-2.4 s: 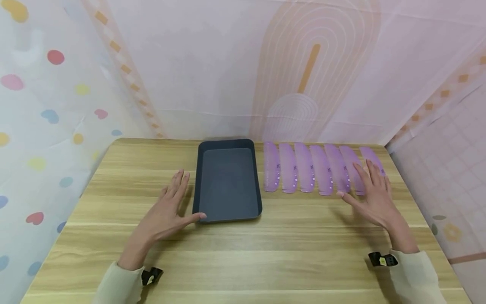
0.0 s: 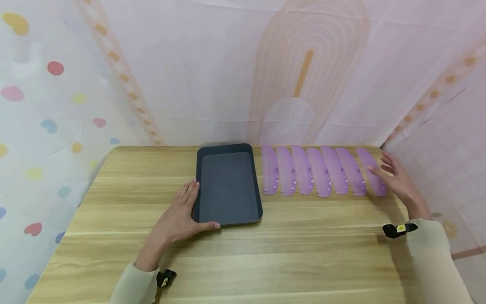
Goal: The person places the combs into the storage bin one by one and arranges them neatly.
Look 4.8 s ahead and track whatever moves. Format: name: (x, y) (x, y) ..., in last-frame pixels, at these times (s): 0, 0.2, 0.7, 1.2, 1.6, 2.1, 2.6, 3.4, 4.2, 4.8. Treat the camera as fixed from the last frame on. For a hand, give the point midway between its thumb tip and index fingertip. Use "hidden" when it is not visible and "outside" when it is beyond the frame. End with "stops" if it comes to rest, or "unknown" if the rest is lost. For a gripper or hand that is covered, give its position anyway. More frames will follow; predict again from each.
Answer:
purple plastic comb: (371, 170) (371, 170) (371, 170) (371, 170) (373, 171) (376, 172) (376, 172) hidden (359, 171) (346, 172)
right hand: (364, 158) (366, 158) (368, 160) (363, 165) (362, 167) (366, 168) (367, 167) unknown

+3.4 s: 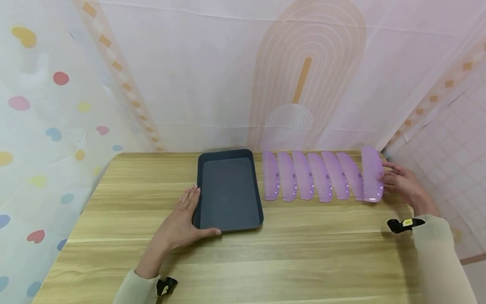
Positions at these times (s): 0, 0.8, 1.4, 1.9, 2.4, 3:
purple plastic comb: hidden (358, 175) (345, 175) (336, 175) (327, 177) (317, 180)

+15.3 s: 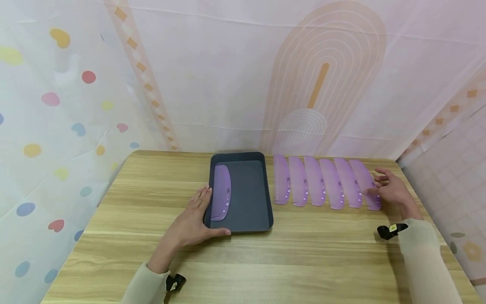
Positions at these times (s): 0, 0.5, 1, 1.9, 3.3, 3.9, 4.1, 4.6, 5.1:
purple plastic comb: (366, 183) (369, 185) (372, 186) (368, 182) (351, 177) (343, 177) (340, 176) (332, 176) (323, 179)
right hand: (358, 179) (361, 183) (364, 181) (360, 179) (345, 175) (337, 174) (334, 174) (326, 174) (318, 176)

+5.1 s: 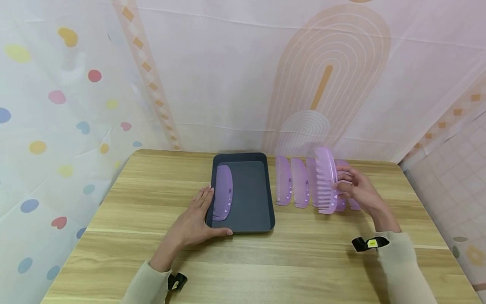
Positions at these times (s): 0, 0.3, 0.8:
purple plastic comb: (326, 181) (323, 180) (315, 182)
right hand: (320, 178) (317, 178) (310, 179)

